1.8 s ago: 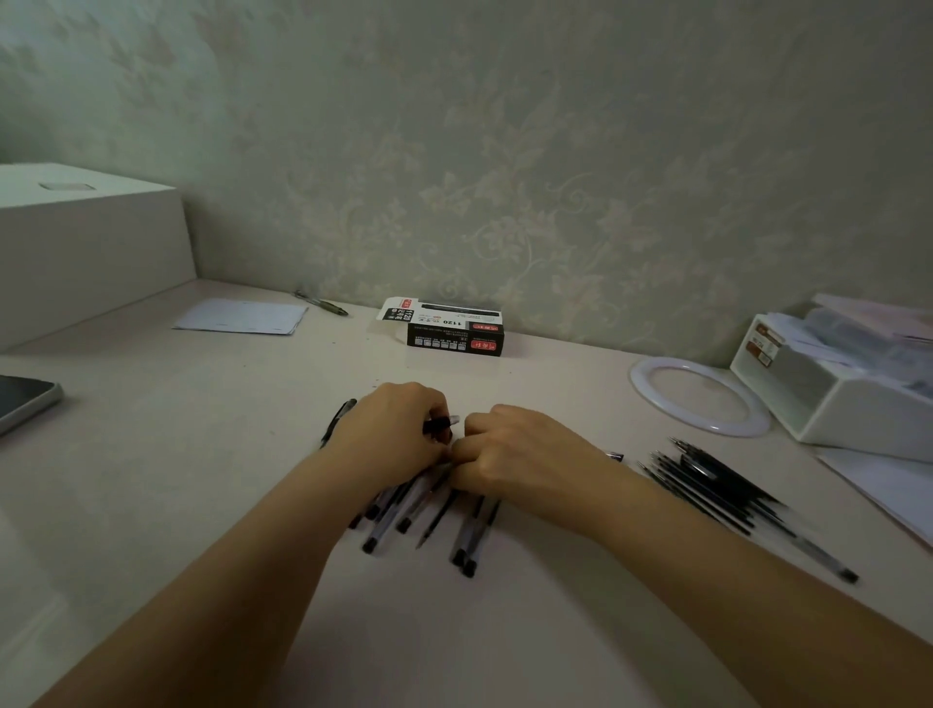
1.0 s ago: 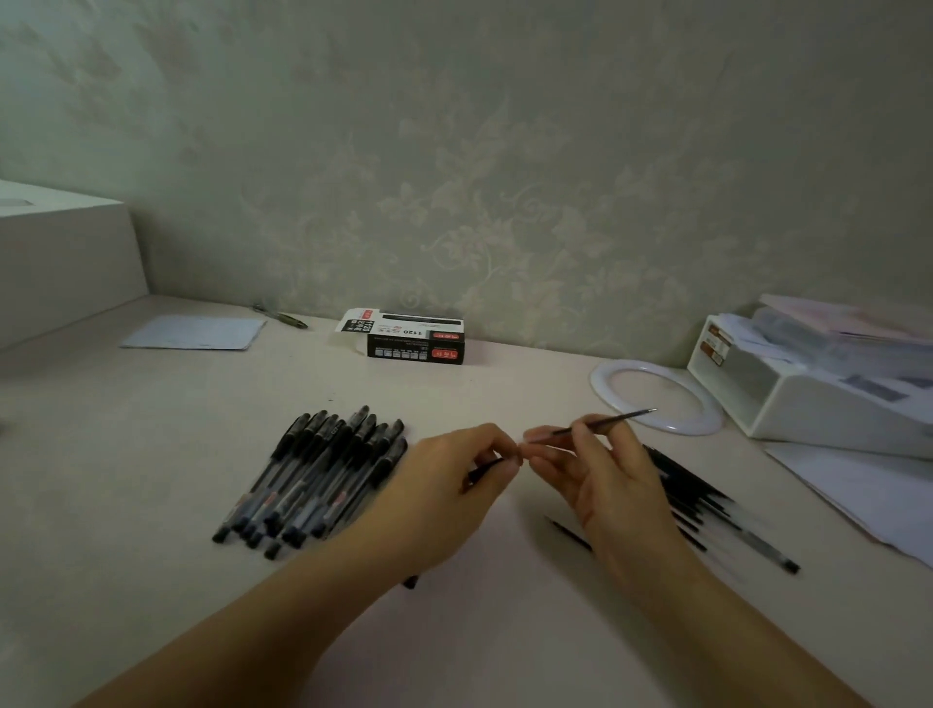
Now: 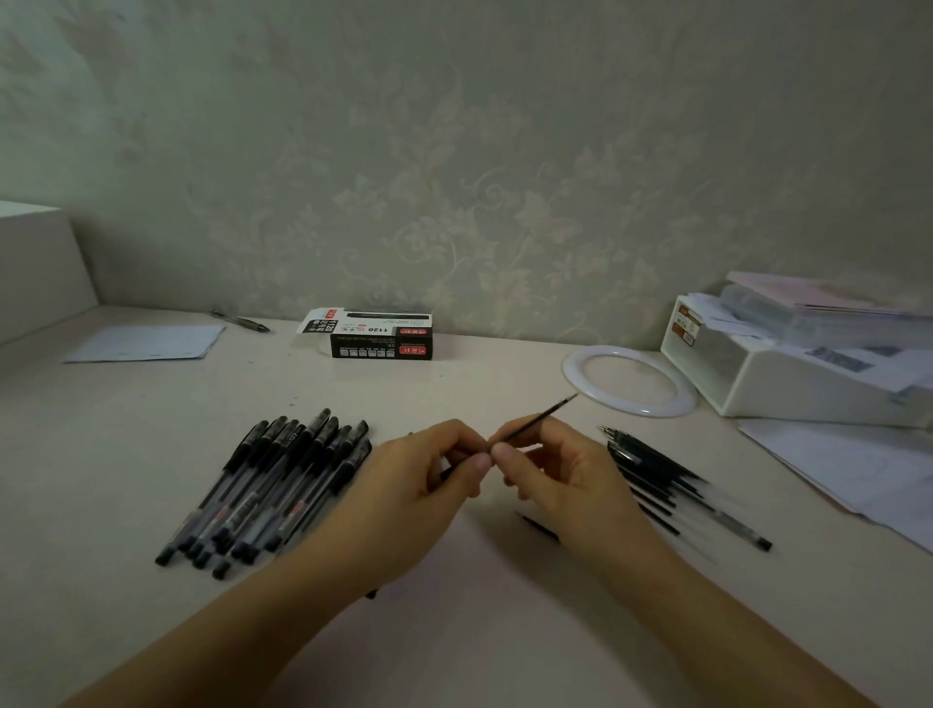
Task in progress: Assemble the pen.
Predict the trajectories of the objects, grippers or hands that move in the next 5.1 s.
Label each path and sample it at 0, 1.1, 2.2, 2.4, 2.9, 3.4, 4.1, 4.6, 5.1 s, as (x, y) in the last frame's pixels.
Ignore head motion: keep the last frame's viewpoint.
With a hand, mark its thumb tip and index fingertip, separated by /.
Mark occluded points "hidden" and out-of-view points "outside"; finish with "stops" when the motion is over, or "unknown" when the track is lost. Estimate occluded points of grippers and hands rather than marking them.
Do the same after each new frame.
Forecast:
clear gel pen with black grip: (445, 473) (438, 478) (458, 480) (459, 483) (458, 487) (455, 470) (436, 462) (442, 469) (448, 473)
black pen cap with clip: (512, 455) (512, 455) (512, 455) (512, 455) (512, 455) (517, 457) (522, 459) (492, 466) (497, 472)
small silver pen tip cone: hidden (539, 452) (498, 468) (496, 477) (499, 483) (495, 469) (480, 451) hidden hidden
left hand: (485, 459)/(495, 466) (473, 463)/(494, 463) (499, 481)/(503, 479) (495, 482)/(505, 479) (498, 487)/(503, 473) (493, 477)/(493, 475) (467, 455)/(472, 456) (478, 473)/(481, 466) (483, 473)/(477, 479)
right hand: (492, 447)/(489, 443) (545, 452)/(534, 449) (498, 463)/(497, 478) (498, 461)/(511, 508) (500, 459)/(513, 506) (497, 462)/(506, 495) (528, 453)/(519, 445) (501, 466)/(485, 465) (501, 473)/(490, 470)

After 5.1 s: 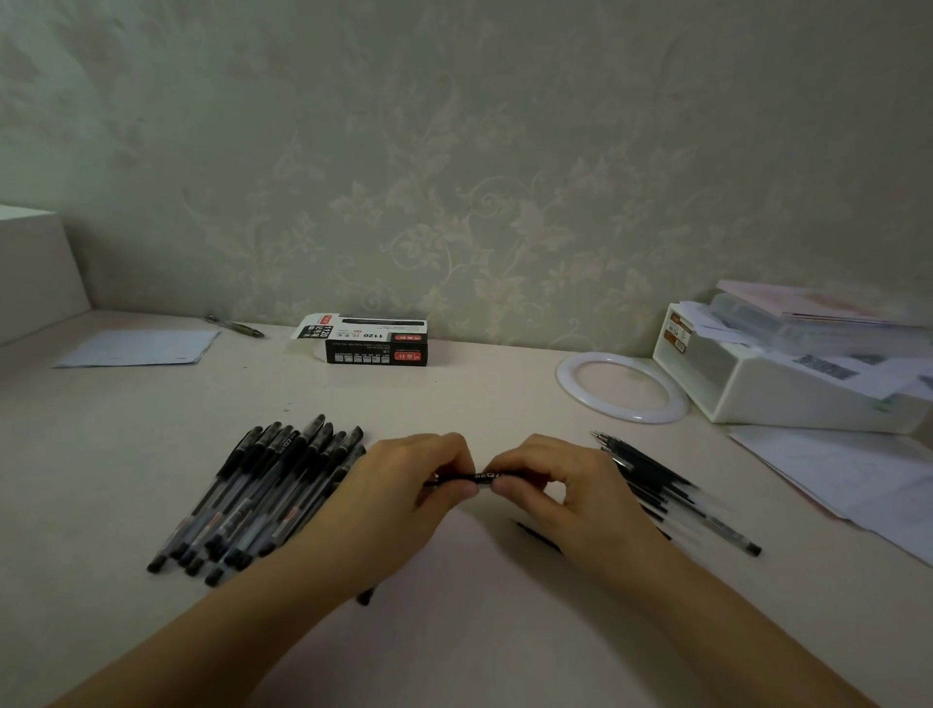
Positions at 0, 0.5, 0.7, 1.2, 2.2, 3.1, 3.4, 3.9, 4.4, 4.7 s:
clear gel pen with black grip: (443, 479) (443, 475) (422, 453) (383, 459) hidden hidden hidden hidden hidden hidden
clear gel pen with black grip: (704, 517) (704, 517) (704, 517) (632, 459) (538, 469) (458, 471) (437, 463) (455, 465) (456, 461) (462, 467)
black pen cap with clip: (491, 477) (486, 473) (466, 440) (401, 447) hidden hidden hidden hidden hidden hidden
black pen cap with clip: hidden hidden hidden hidden (563, 394) (508, 448) (490, 438) (504, 485) (494, 466) (494, 466)
left hand: (477, 479)/(472, 484) (478, 476)/(471, 474) (448, 447)/(440, 449) (385, 440)/(384, 433) (481, 447)/(464, 467) (503, 461)/(462, 482) (502, 457)/(410, 487) (480, 463)/(465, 472) (475, 461)/(469, 467) (488, 475)/(477, 464)
right hand: (495, 479)/(484, 476) (490, 474)/(477, 467) (519, 452)/(509, 435) (624, 455)/(630, 460) (559, 410)/(546, 411) (497, 445)/(492, 466) (512, 430)/(496, 445) (516, 489)/(497, 481) (508, 445)/(489, 460) (494, 449)/(490, 474)

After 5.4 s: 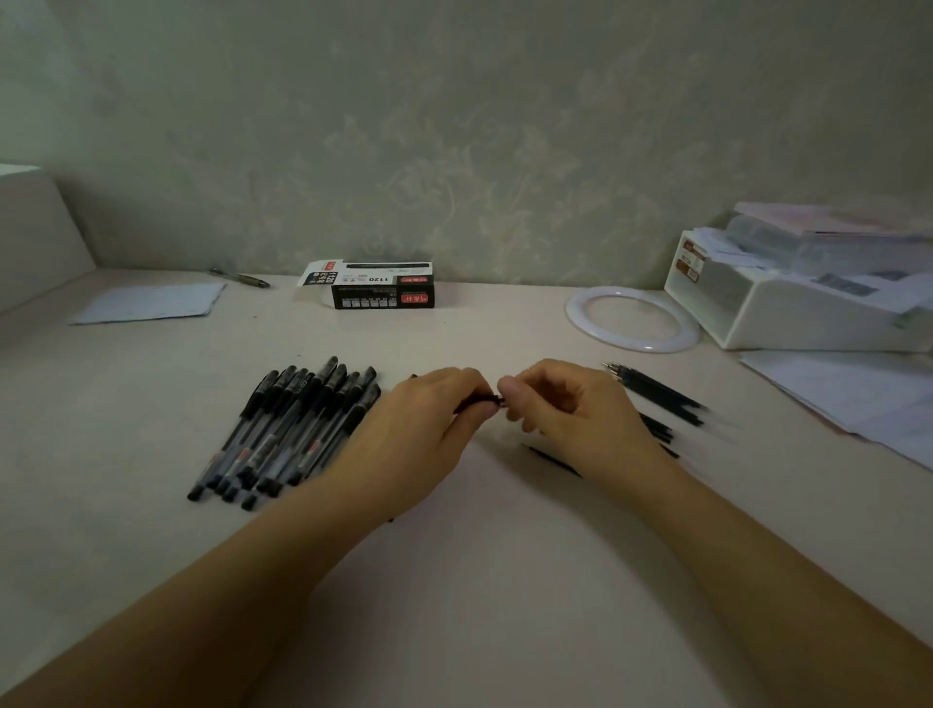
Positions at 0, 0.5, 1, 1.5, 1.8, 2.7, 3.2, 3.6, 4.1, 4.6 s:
clear gel pen with black grip: (468, 403) (465, 408) (461, 405) (470, 390) (470, 397) (452, 380) (436, 387) (430, 401) (315, 383) (331, 394)
thin black ink refill: (558, 463) (558, 463) (558, 463) (558, 463) (558, 463) (558, 463) (553, 477) (543, 387) (527, 378) (527, 378)
thin black ink refill: hidden hidden hidden (500, 377) (504, 378) (569, 360) (570, 388) stops
small silver pen tip cone: (503, 400) (503, 400) (501, 399) (502, 430) stops
left hand: (492, 398)/(495, 401) (497, 409)/(489, 405) (488, 399)/(492, 402) (481, 387)/(500, 376) (482, 392)/(503, 376) (467, 383)/(468, 364) (450, 377)/(445, 389) (445, 392)/(433, 405) (319, 395)/(314, 407) (343, 407)/(345, 409)
right hand: (501, 385)/(499, 396) (505, 385)/(505, 401) (505, 398)/(503, 398) (500, 436)/(495, 432) (499, 417)/(496, 405) (573, 373)/(574, 377) (507, 503)/(537, 466) (555, 414)/(558, 414) (549, 398)/(549, 397) (545, 403)/(541, 403)

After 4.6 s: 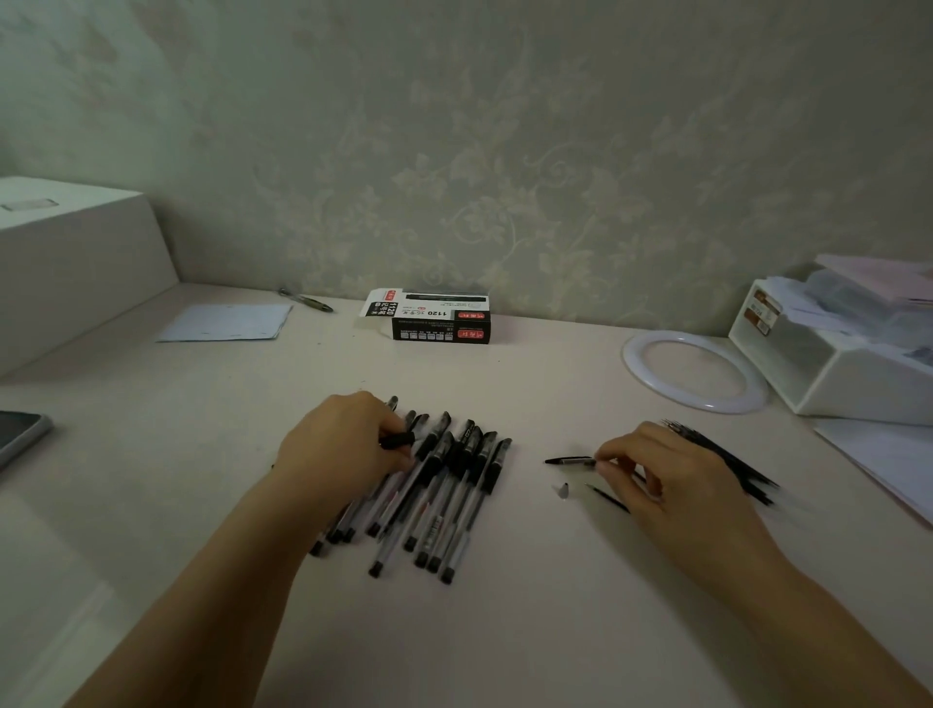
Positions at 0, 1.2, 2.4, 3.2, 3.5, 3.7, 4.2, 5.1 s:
clear gel pen with black grip: (394, 439) (398, 441) (486, 449) (509, 450) (502, 461) (486, 456) (503, 469) (511, 467)
thin black ink refill: hidden hidden (603, 423) (609, 421) (569, 428) (538, 422) hidden hidden
small silver pen tip cone: (563, 491) (563, 491) (563, 491) (563, 491) (563, 491) (563, 491) (567, 441) (542, 465)
left hand: (404, 453)/(406, 455) (407, 475)/(397, 465) (519, 437)/(528, 435) (534, 449)/(554, 448) (538, 454)/(552, 448) (524, 439)/(540, 417) (536, 461)/(554, 453) (543, 470)/(540, 461)
right hand: (606, 470)/(602, 469) (467, 481)/(455, 474) (617, 417)/(600, 420) (624, 414)/(613, 415) (541, 447)/(541, 441) (568, 452)/(577, 439) (567, 447)/(568, 444) (543, 444)/(545, 487)

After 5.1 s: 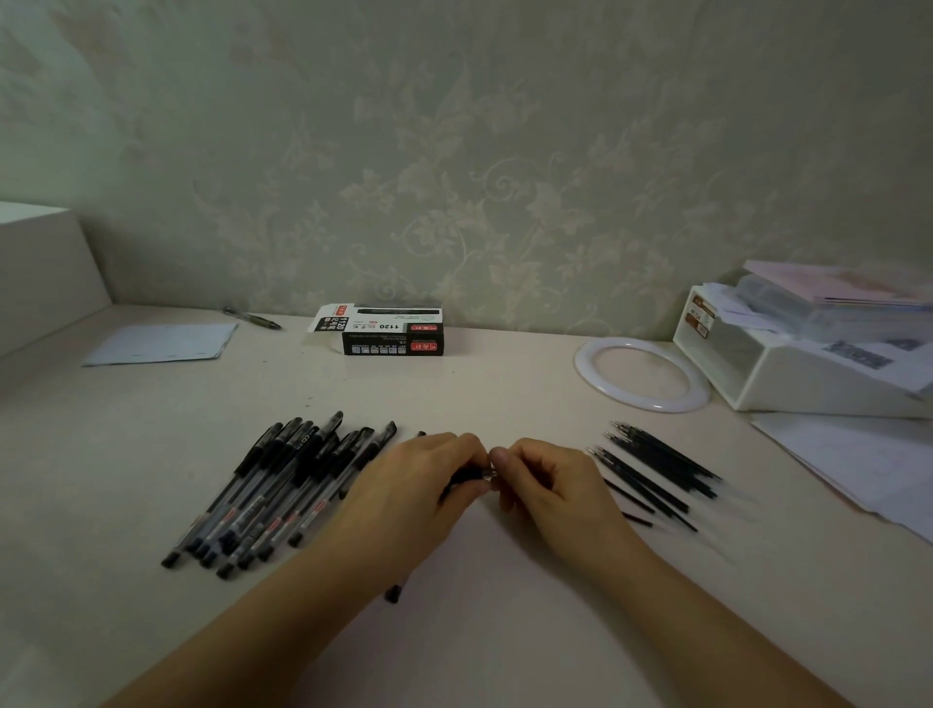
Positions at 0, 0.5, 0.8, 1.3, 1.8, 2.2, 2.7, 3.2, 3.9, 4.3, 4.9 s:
clear gel pen with black grip: (461, 476) (461, 476) (462, 476) (463, 470) (468, 470) (464, 468) (443, 447) (442, 455) (454, 463) (460, 462) (464, 464)
black pen cap with clip: (512, 467) (512, 467) (512, 467) (512, 467) (512, 467) (512, 467) (512, 467) (512, 459) (503, 447) (510, 449) (502, 457)
small silver pen tip cone: (491, 472) (494, 473) (494, 472) (494, 468) (500, 469) (495, 468) (480, 437) (478, 449) (488, 458) hidden hidden
left hand: (492, 476)/(489, 468) (492, 477)/(489, 471) (493, 477)/(491, 471) (494, 473)/(493, 465) (491, 477)/(489, 471) (489, 473)/(489, 467) (470, 443)/(468, 435) (465, 448)/(467, 443) (482, 461)/(486, 453) (486, 461)/(487, 442) (488, 464)/(490, 462)
right hand: (491, 450)/(495, 494) (492, 452)/(498, 494) (493, 454)/(498, 490) (493, 446)/(501, 493) (499, 437)/(519, 501) (494, 452)/(513, 491) (530, 425)/(531, 429) (515, 447)/(510, 454) (500, 452)/(495, 439) (496, 455)/(495, 440) (505, 444)/(493, 452)

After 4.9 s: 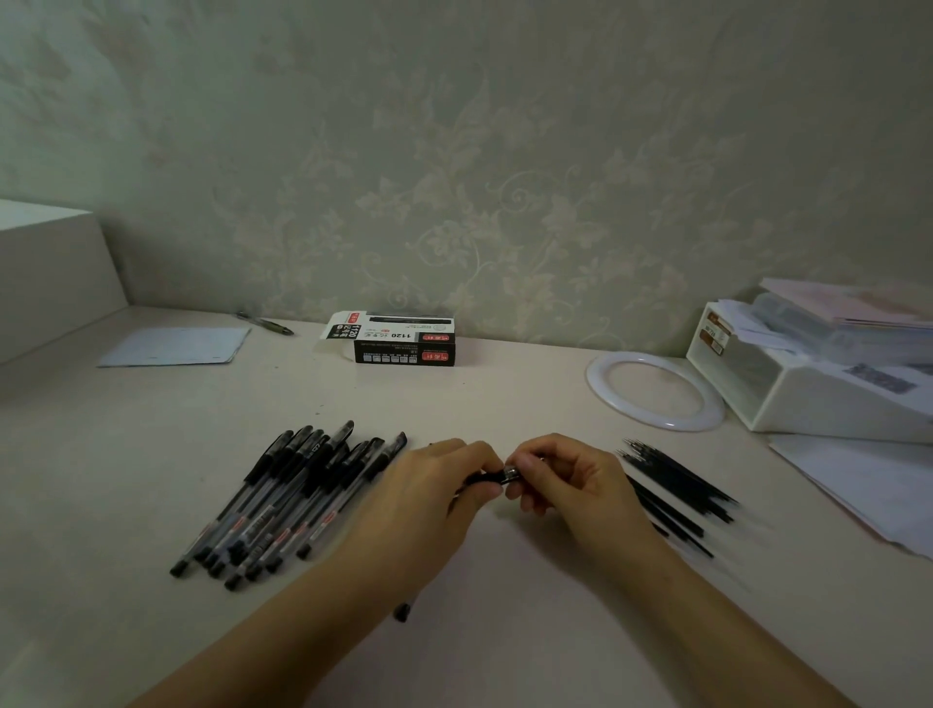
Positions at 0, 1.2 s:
clear gel pen with black grip: (475, 479) (458, 469)
left hand: (500, 480)/(503, 478) (458, 491)/(475, 478)
right hand: (517, 460)/(505, 467) (532, 446)/(522, 442)

